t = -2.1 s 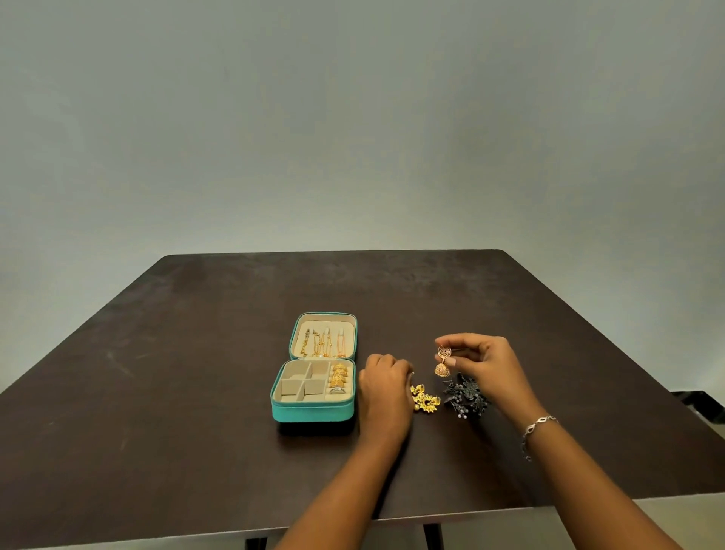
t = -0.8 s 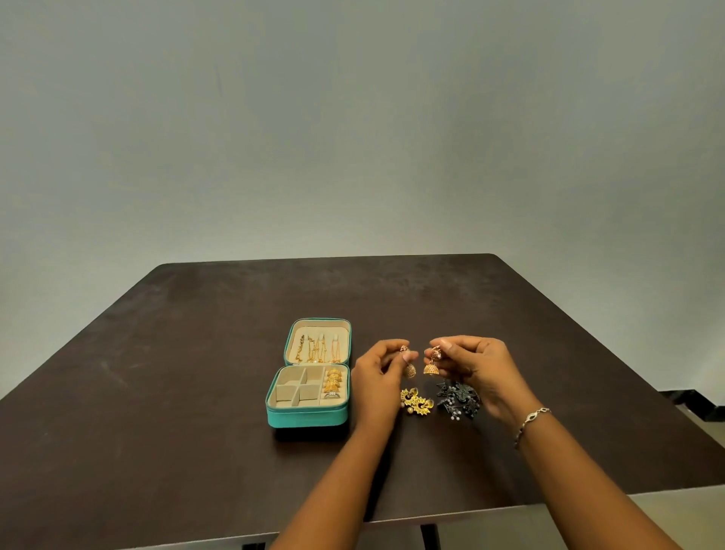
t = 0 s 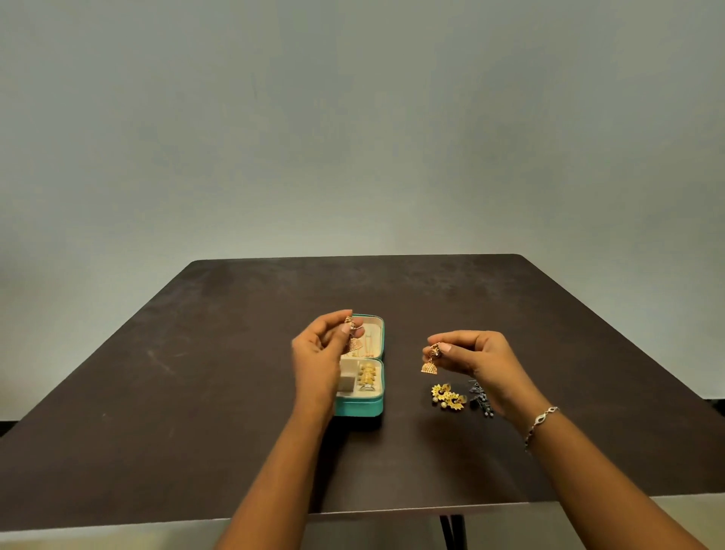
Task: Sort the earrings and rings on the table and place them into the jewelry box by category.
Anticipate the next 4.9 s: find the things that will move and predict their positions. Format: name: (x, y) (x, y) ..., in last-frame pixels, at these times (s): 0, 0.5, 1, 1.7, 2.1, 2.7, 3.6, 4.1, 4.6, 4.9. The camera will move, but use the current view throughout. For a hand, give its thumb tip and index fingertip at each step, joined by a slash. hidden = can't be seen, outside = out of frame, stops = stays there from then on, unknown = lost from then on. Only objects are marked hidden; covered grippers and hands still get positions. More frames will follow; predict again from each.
gold bell-shaped earring: (431, 362) (363, 353) (360, 368) (339, 409) stops
gold bell-shaped earring: (353, 333) (322, 372) (324, 377) (321, 378) (320, 378) (322, 378) (339, 379) (364, 371) (347, 388) (349, 398)
left hand: (347, 324)/(353, 311) (312, 362)/(321, 352) (314, 369)/(324, 359) (308, 369)/(316, 358) (308, 368)/(314, 358) (309, 368)/(317, 357) (316, 373)/(325, 355) (337, 392)/(343, 395) (326, 390)/(337, 387) (329, 390)/(337, 384)
right hand: (438, 347)/(427, 340) (366, 345)/(362, 334) (361, 356)/(357, 350) (334, 392)/(329, 387) (331, 381)/(330, 379) (335, 377)/(335, 377) (343, 357)/(336, 356) (369, 352)/(354, 353) (351, 379)/(344, 374) (354, 377)/(341, 383)

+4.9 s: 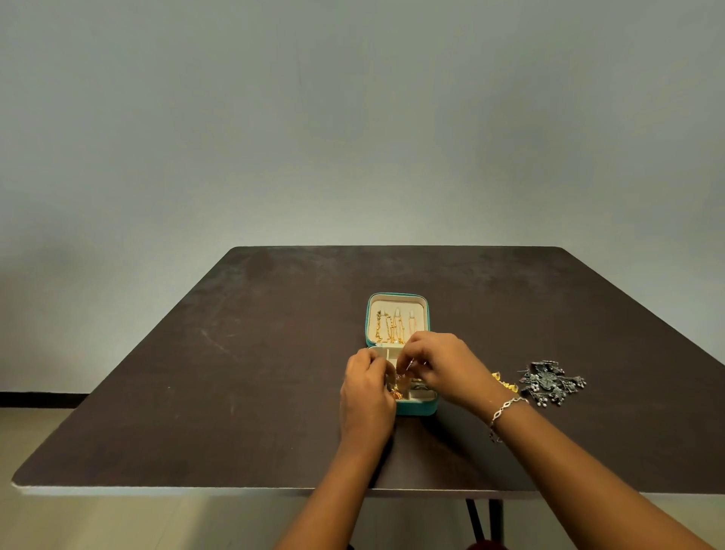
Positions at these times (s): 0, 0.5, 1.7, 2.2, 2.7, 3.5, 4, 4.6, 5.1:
yellow floral earring: (510, 388) (510, 388) (510, 388) (510, 388) (510, 388) (510, 388) (510, 388) (514, 391) (520, 374)
left hand: (381, 373)/(388, 366) (371, 369)/(384, 358) (362, 369)/(380, 359) (362, 371)/(383, 363) (372, 375)/(389, 363) (493, 375)/(505, 370) (484, 373)/(496, 368) (491, 375)/(487, 363) (480, 369)/(499, 354)
right hand: (408, 360)/(395, 366) (406, 367)/(398, 369) (415, 378)/(391, 372) (420, 420)/(398, 391) (438, 395)/(408, 347) (535, 389)/(524, 379) (527, 401)/(507, 390) (529, 385)/(517, 383) (530, 367)/(523, 370)

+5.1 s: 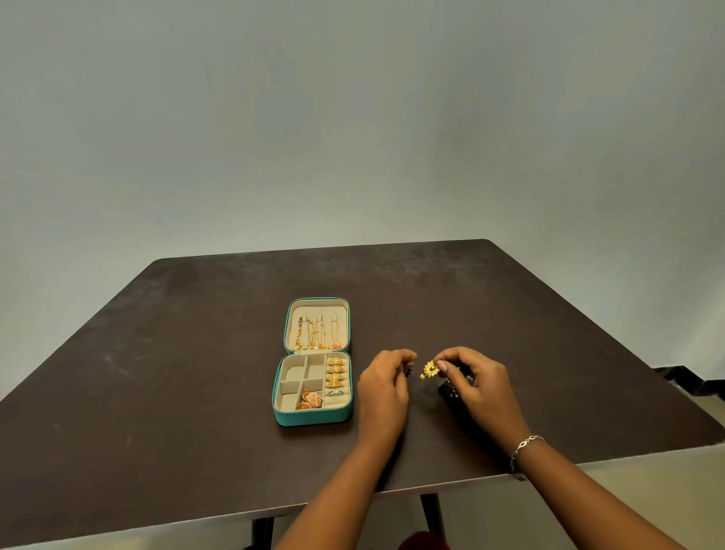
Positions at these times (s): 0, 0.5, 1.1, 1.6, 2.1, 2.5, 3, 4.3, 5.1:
yellow floral earring: (429, 370) (424, 359) (425, 363) (399, 356) (317, 349) (310, 363) (313, 372) stops
yellow floral earring: (408, 370) (417, 364) hidden hidden hidden hidden hidden (282, 363) (315, 368)
left hand: (395, 368)/(413, 352) (417, 365)/(422, 359) (419, 369)/(426, 362) (350, 343)/(360, 331) (254, 372)/(262, 356) (256, 371)/(266, 361) (255, 372)/(264, 356) (261, 371)/(260, 348) (272, 375)/(285, 367)
right hand: (439, 362)/(433, 366) (428, 356)/(419, 350) (426, 363)/(419, 354) (404, 351)/(399, 343) (322, 348)/(314, 338) (311, 360)/(303, 356) (308, 360)/(301, 358) (290, 355)/(283, 352) (316, 357)/(308, 356)

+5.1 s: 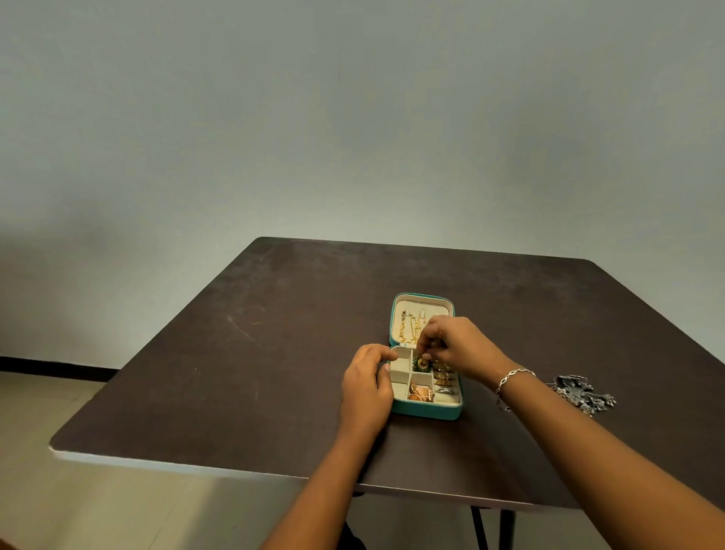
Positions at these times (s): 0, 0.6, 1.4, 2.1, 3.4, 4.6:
dark silver dangling earring: hidden hidden hidden hidden (558, 395) (522, 377)
left hand: (383, 361)/(396, 356) (383, 361)/(397, 356) (404, 358)/(408, 357) (544, 396)/(544, 389) (554, 389)/(555, 373) (514, 362)/(523, 348)
right hand: (425, 352)/(416, 350) (421, 353)/(413, 354) (495, 379)/(483, 376) (587, 404)/(581, 400) (563, 400)/(552, 383) (624, 386)/(621, 378)

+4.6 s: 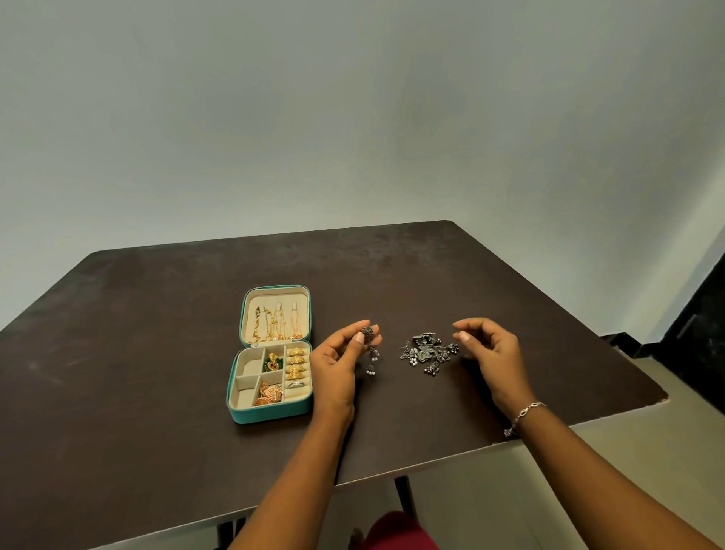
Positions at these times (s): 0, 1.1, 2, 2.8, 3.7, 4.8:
dark silver dangling earring: (370, 349) (374, 351) (374, 358) (368, 337) (222, 347) (199, 360)
dark silver dangling earring: hidden (411, 356) (420, 332) (404, 330) (282, 327) (241, 365)
left hand: (362, 337)/(368, 321) (370, 347)/(375, 326) (377, 344)/(382, 334) (370, 322)/(374, 306) (220, 327)/(222, 313) (201, 345)/(194, 324)
right hand: (460, 334)/(454, 327) (403, 347)/(403, 343) (420, 315)/(415, 314) (411, 302)/(398, 305) (289, 302)/(279, 305) (244, 354)/(240, 352)

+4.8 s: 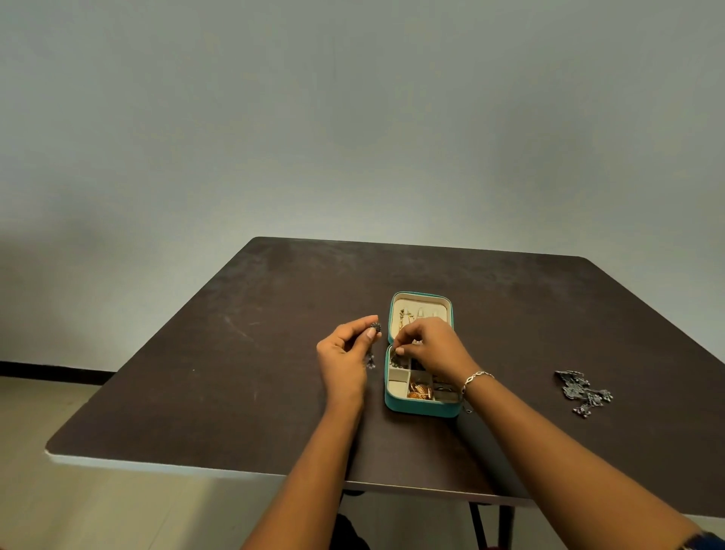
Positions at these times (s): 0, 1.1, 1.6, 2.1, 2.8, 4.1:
dark silver dangling earring: (373, 345) (400, 344) (399, 356) (400, 359) hidden (404, 362)
left hand: (373, 332)/(376, 313) (374, 350)/(379, 332) (376, 356)/(384, 339) (373, 355)/(384, 340) (458, 348)/(462, 333) (560, 374)/(567, 379)
right hand: (395, 348)/(391, 346) (400, 323)/(396, 321) (397, 343)/(392, 342) (403, 343)/(396, 340) (582, 385)/(577, 386) (620, 399)/(601, 390)

